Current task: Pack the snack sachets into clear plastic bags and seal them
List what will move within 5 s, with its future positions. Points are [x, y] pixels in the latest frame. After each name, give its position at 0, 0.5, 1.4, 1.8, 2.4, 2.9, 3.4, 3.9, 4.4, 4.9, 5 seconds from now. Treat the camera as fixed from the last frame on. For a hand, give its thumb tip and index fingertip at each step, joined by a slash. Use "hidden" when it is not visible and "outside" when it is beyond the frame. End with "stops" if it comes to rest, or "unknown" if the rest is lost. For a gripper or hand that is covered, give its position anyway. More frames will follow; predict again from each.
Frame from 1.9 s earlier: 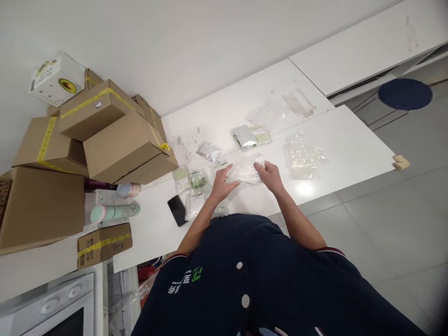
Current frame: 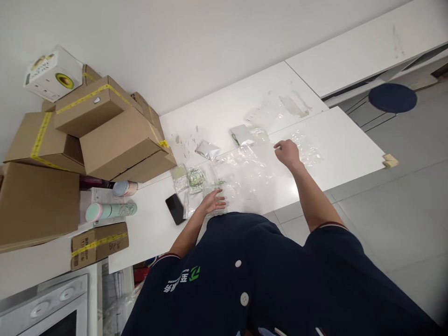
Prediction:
clear plastic bag: [244, 174] [260, 163] [262, 159] [261, 166] [262, 165] [253, 172] [252, 170] [253, 171] [256, 182] [253, 179] [251, 177]
silver and green snack sachet: [207, 149] [208, 150] [246, 171] [263, 185] [260, 182] [255, 193] [253, 181] [256, 182] [260, 184] [258, 181] [257, 178]
left hand: [220, 190]/[225, 192] [206, 155]/[197, 151] [237, 169]/[234, 167] [244, 194]/[246, 189] [245, 187]/[251, 183] [239, 194]/[245, 196] [239, 181]/[245, 174] [248, 188]/[252, 180] [245, 180]/[252, 174] [245, 197]/[254, 188] [245, 196]/[253, 188]
right hand: [278, 149]/[275, 146] [241, 185]/[245, 173] [259, 175]/[255, 175] [271, 186]/[272, 187] [266, 203]/[266, 188] [271, 200]/[266, 196] [266, 180]/[268, 183] [263, 195]/[264, 182] [268, 190]/[269, 196] [269, 184]/[276, 179] [267, 182]/[272, 173]

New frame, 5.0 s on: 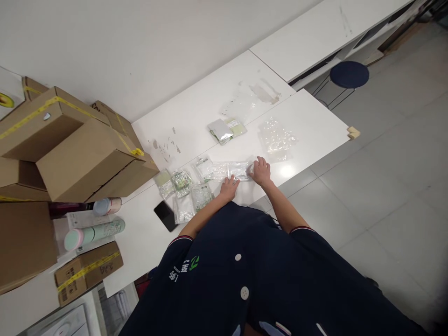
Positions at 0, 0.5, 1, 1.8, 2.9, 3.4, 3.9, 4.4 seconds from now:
clear plastic bag: [235, 171] [235, 172] [232, 184] [230, 192] [187, 163] [176, 157] stops
silver and green snack sachet: [241, 171] [241, 175] [235, 188] [231, 193] [187, 163] [176, 157] stops
clear plastic bag: [277, 139] [277, 139] [277, 139] [277, 139] [277, 139] [277, 139] [275, 142] [224, 171]
left hand: [232, 190]/[239, 181] [228, 192]/[237, 183] [223, 178]/[224, 179] [219, 172]/[211, 164] [179, 161]/[177, 162] [170, 159]/[168, 158] [175, 168]/[173, 163] [228, 167]/[228, 167]
right hand: [251, 173]/[254, 164] [237, 174]/[243, 166] [237, 183]/[237, 184] [231, 183]/[228, 170] [230, 173]/[232, 168] [257, 182]/[258, 182] [274, 149]/[276, 154] [244, 172]/[246, 176]

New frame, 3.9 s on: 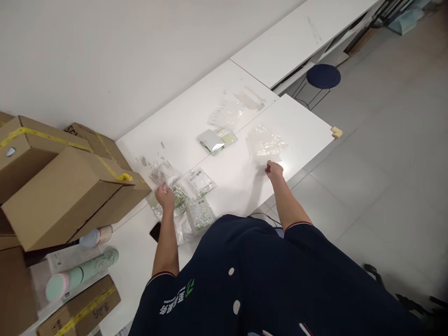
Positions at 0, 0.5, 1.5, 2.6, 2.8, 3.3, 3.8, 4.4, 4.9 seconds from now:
clear plastic bag: [266, 149] [220, 184] [233, 170] [231, 177] [234, 177] [230, 180] [237, 176] [232, 175] [231, 177]
silver and green snack sachet: [211, 142] [211, 142] [211, 142] [211, 142] [211, 142] [216, 134] [219, 190] [216, 194] [223, 188]
left hand: [168, 188]/[165, 182] [224, 183]/[223, 181] [225, 191]/[222, 190] [222, 188]/[225, 193] [216, 192]/[219, 195] [218, 196]/[217, 197] [228, 203]/[225, 198] [216, 200]/[219, 199] [220, 195]/[223, 195]
right hand: [266, 157]/[269, 161] [240, 185]/[243, 189] [259, 175]/[257, 171] [224, 199]/[224, 199] [213, 167]/[215, 163] [222, 140]/[223, 142] [228, 191]/[229, 193] [227, 209]/[224, 192] [236, 193]/[233, 193]

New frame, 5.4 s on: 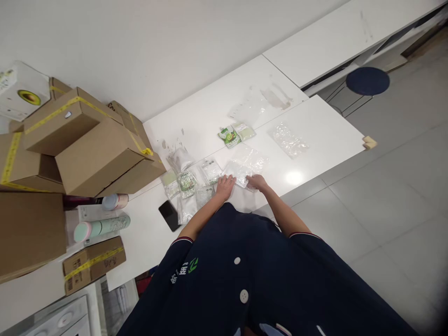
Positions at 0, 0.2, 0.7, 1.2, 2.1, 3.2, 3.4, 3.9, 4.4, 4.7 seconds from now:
clear plastic bag: [245, 167] [245, 164] [242, 172] [245, 169] [234, 185] [208, 168] [194, 149] [198, 154] [187, 144] [193, 150]
silver and green snack sachet: [237, 174] [236, 172] [238, 178] [245, 169] [233, 188] [208, 168] [194, 149] [198, 154] [187, 144] [193, 150]
left hand: [229, 186]/[236, 179] [231, 184]/[236, 178] [226, 182]/[228, 169] [231, 189]/[233, 179] [235, 185]/[235, 181] [201, 155]/[199, 158] [193, 144]/[192, 144] [200, 156]/[206, 155] [200, 150]/[201, 152] [216, 146]/[216, 141]
right hand: [246, 177]/[249, 178] [243, 183]/[243, 171] [252, 185]/[242, 179] [254, 171]/[258, 166] [242, 166]/[247, 172] [250, 176]/[251, 177] [259, 179]/[261, 180] [279, 163]/[280, 163] [292, 154]/[291, 152] [283, 151]/[282, 152]

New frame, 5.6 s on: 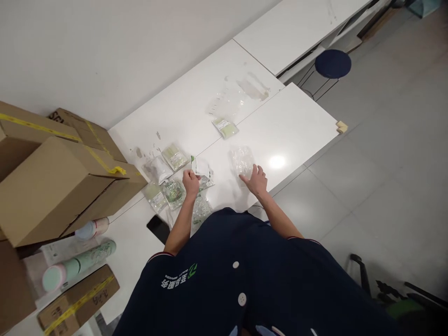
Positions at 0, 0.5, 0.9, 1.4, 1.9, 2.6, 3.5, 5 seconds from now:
clear plastic bag: [242, 161] [242, 167] [244, 164] [229, 155] [243, 168] [242, 167] [239, 167] [242, 179]
green and white printed snack sachet: [201, 169] [202, 183] [202, 185] [189, 190] [208, 189] [242, 185] [242, 186] [245, 190]
left hand: [191, 171]/[194, 173] [195, 192]/[196, 194] [194, 194]/[195, 197] [175, 199]/[176, 200] [194, 191]/[194, 195] [225, 199]/[226, 197] [233, 191]/[234, 191] [233, 188]/[235, 188]
right hand: [245, 174]/[254, 167] [233, 185]/[239, 176] [260, 165]/[256, 164] [240, 181]/[234, 181] [240, 196]/[237, 192] [252, 189]/[253, 183] [255, 193]/[249, 187] [256, 196]/[252, 192]

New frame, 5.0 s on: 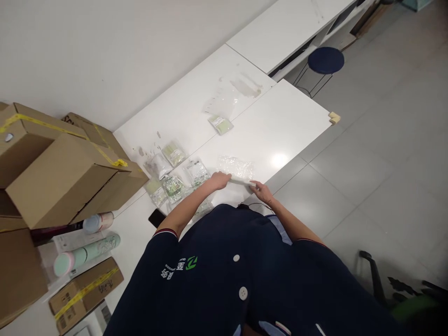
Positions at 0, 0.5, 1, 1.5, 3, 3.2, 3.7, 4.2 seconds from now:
clear plastic bag: [237, 171] [237, 169] [234, 171] [238, 182] [213, 162] [213, 162] [213, 162] hidden
green and white printed snack sachet: [240, 181] [242, 170] [240, 172] [241, 183] [213, 162] [213, 162] [213, 162] hidden
pale green snack sachet: [221, 123] [221, 123] [221, 123] [221, 123] [221, 123] [218, 125] [215, 122] [209, 160]
clear plastic bag: [221, 101] [221, 101] [221, 101] [221, 101] [221, 101] [221, 101] [220, 108] [210, 145]
left hand: [228, 179]/[230, 179] [226, 183]/[236, 175] [226, 187]/[236, 178] [222, 185]/[228, 172] [206, 196]/[206, 196] [204, 199]/[204, 201] [204, 196]/[204, 198] [217, 165]/[216, 163]
right hand: [250, 186]/[248, 183] [249, 173]/[252, 175] [242, 170]/[245, 160] [243, 181]/[240, 179] [223, 134]/[226, 133] [222, 126]/[224, 125] [213, 132]/[219, 124] [225, 169]/[218, 161]

